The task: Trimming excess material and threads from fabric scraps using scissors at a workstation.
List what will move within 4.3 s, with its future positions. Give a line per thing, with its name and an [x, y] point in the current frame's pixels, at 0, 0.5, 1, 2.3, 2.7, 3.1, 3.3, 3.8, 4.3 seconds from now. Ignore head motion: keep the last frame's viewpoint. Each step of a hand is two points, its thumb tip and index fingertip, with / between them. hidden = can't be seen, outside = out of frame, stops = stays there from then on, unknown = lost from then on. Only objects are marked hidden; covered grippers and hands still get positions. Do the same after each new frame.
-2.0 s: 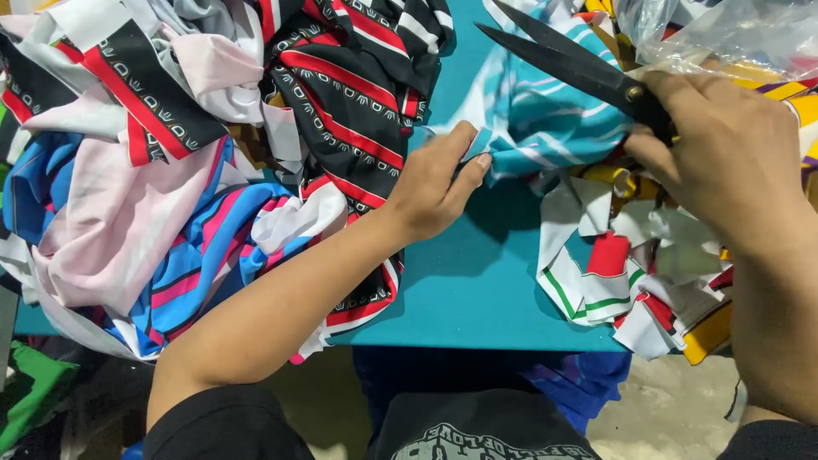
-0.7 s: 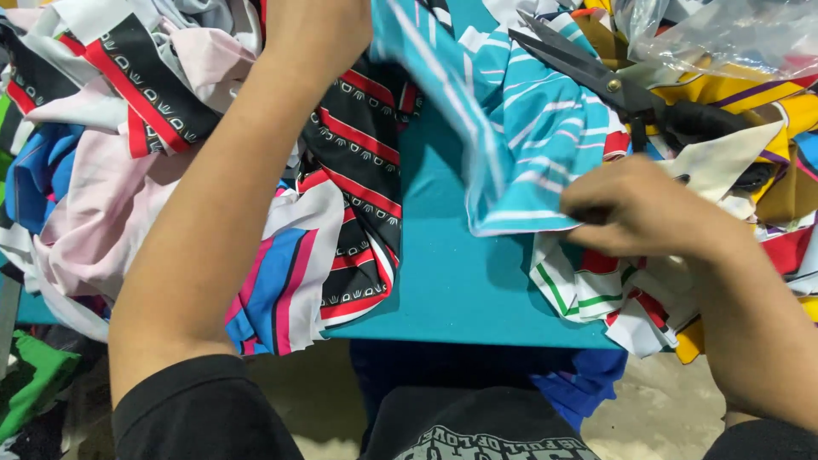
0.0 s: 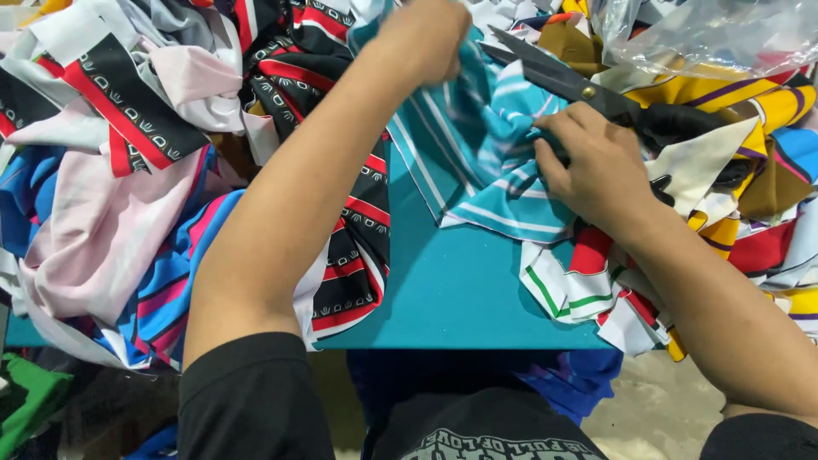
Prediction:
large black scissors: [591, 93] [591, 93] [591, 93] [627, 90] [516, 134] [471, 130] [471, 133] [458, 130] [453, 125]
turquoise fabric with white stripes: [486, 141] [487, 126] [480, 108] [467, 103] [461, 94] [446, 94] stops
yellow and cream fabric with purple stripes: [709, 138] [709, 138] [709, 138] [709, 138] [709, 138] [685, 125] [688, 125] [692, 145] [701, 140]
left hand: [465, 74]/[472, 42] [486, 40]/[502, 17] [471, 181]/[482, 77] [509, 240]/[530, 227] [511, 164]/[528, 139] [475, 111]/[489, 142] [477, 114]/[490, 145] [468, 104]/[475, 149] [458, 96]/[465, 143]
right hand: [537, 141]/[537, 122] [523, 165]/[520, 136] [543, 142]/[543, 113] [635, 128]/[678, 113] [540, 171]/[552, 130] [552, 227]/[561, 128] [622, 215]/[595, 144] [690, 171]/[709, 107] [519, 217]/[539, 145]

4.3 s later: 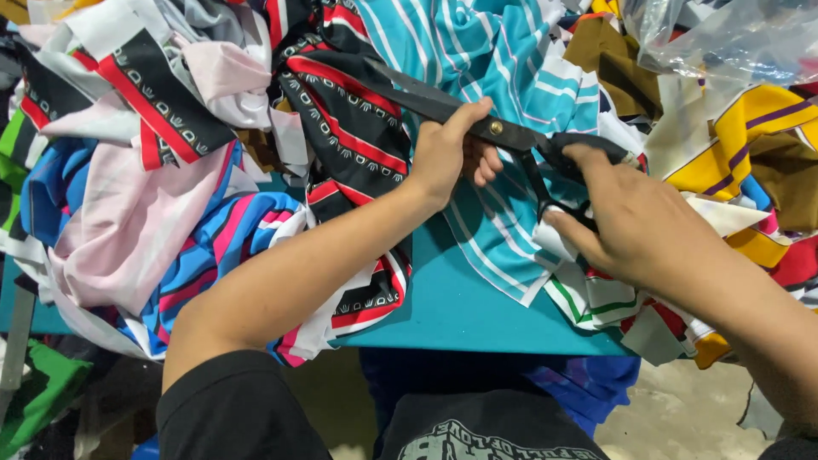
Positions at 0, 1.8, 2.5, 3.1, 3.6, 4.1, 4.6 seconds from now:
large black scissors: [498, 129] [555, 79] [549, 73] [597, 71] [543, 88] [600, 65] [604, 80]
turquoise fabric with white stripes: [492, 87] [492, 87] [492, 87] [494, 114] [488, 103] [511, 78] [502, 82]
left hand: [487, 97]/[492, 145] outside [501, 262]/[463, 266] [491, 192]/[479, 172] [477, 188]/[438, 183] [487, 157]/[494, 100] [461, 152]/[464, 89]
right hand: [546, 222]/[568, 149] [543, 156]/[567, 101] [542, 153]/[569, 98] [561, 149]/[602, 99] [532, 161]/[565, 113] [552, 142]/[595, 92] [549, 166]/[586, 110]

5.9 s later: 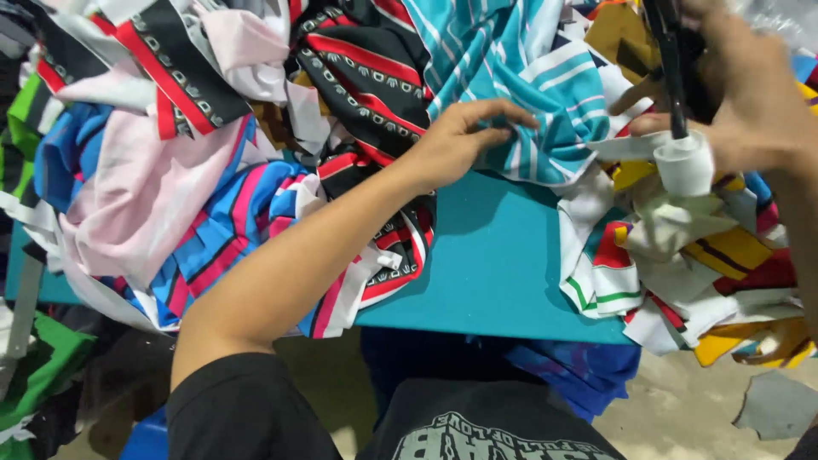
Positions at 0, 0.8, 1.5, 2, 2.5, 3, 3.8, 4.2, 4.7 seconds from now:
large black scissors: [667, 38] [594, 164] [577, 268] [553, 241] [535, 203] [527, 146] [523, 154] [520, 161] [522, 164]
turquoise fabric with white stripes: [511, 74] [509, 65] [515, 51] [506, 45] [515, 39] [512, 34] [510, 40] stops
left hand: [507, 129]/[535, 126] [505, 107]/[530, 88] [502, 111]/[507, 69] [492, 96]/[509, 74] [491, 99]/[494, 42] [477, 75]/[463, 3] [487, 94]/[461, 7] [483, 93]/[466, 19] [487, 95]/[473, 21]
right hand: [634, 135]/outside [656, 216]/[585, 206] [681, 353]/[581, 397] [635, 322]/[539, 264] [609, 299]/[525, 245] [607, 238]/[526, 193] [582, 221]/[521, 192] [561, 233]/[517, 203] [559, 238]/[517, 207]

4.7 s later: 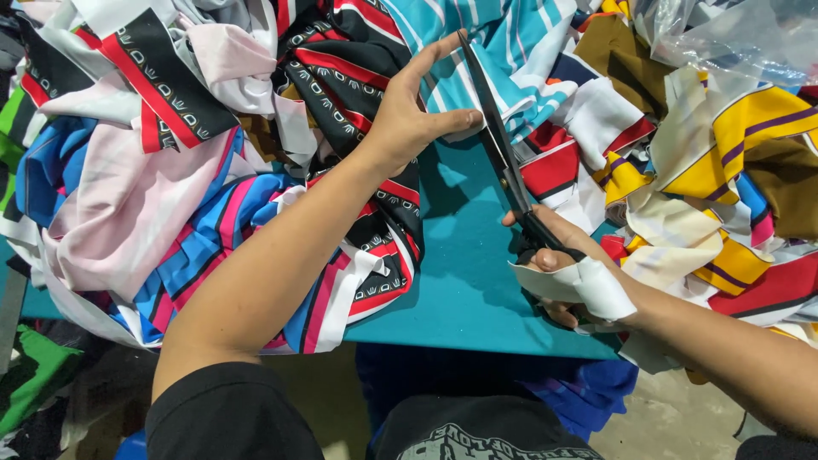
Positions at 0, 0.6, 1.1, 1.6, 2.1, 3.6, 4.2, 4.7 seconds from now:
left hand: [475, 112]/[460, 39] [474, 118]/[452, 38] [455, 81]/[459, 37] [464, 96]/[449, 20] [485, 129]/[464, 25] [472, 107]/[455, 19] [487, 117]/[461, 24] [487, 123]/[464, 28]
right hand: [549, 257]/[507, 224] [522, 262]/[503, 228] [516, 260]/[502, 231] [529, 270]/[503, 236] [542, 271]/[505, 227] [531, 273]/[503, 237] [540, 280]/[508, 233] [531, 280]/[508, 234]

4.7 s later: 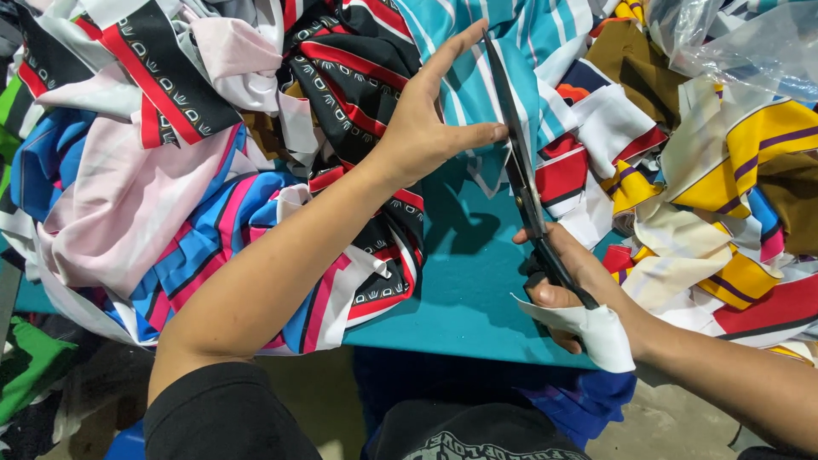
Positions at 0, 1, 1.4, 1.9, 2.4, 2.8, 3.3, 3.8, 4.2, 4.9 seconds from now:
left hand: [496, 130]/[476, 31] [479, 106]/[477, 38] [486, 120]/[473, 32] [489, 125]/[479, 33] [476, 94]/[473, 33] [490, 124]/[478, 30] [490, 119]/[472, 23] [487, 113]/[474, 20] [491, 121]/[469, 24] [486, 117]/[475, 26]
right hand: [536, 293]/[512, 243] [527, 289]/[511, 248] [534, 293]/[509, 244] [520, 284]/[509, 249] [525, 289]/[506, 248] [532, 297]/[511, 243] [519, 287]/[510, 249] [531, 294]/[511, 243] [524, 288]/[510, 247] [532, 297]/[511, 245]

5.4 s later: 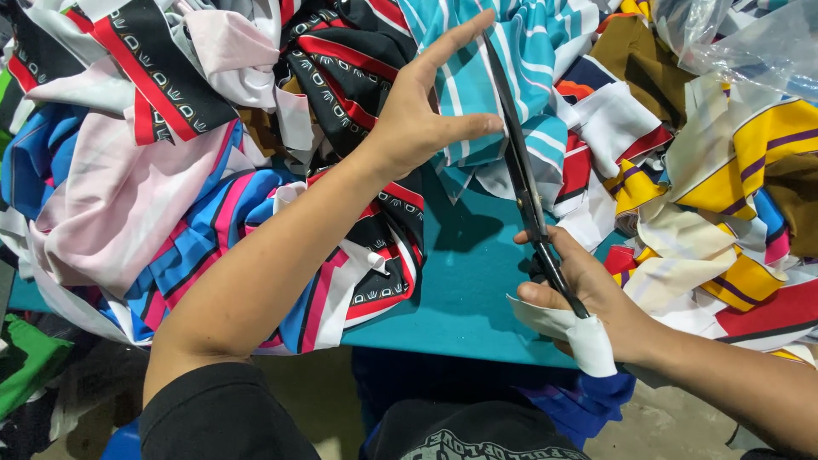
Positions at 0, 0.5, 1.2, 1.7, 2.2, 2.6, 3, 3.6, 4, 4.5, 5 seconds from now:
left hand: [493, 120]/[480, 21] [491, 116]/[484, 27] [478, 80]/[478, 20] [490, 121]/[483, 26] [477, 89]/[479, 31] [487, 108]/[480, 28] [477, 86]/[476, 23] [494, 120]/[483, 28] [485, 106]/[483, 31] [490, 115]/[484, 30] [494, 119]/[483, 28]

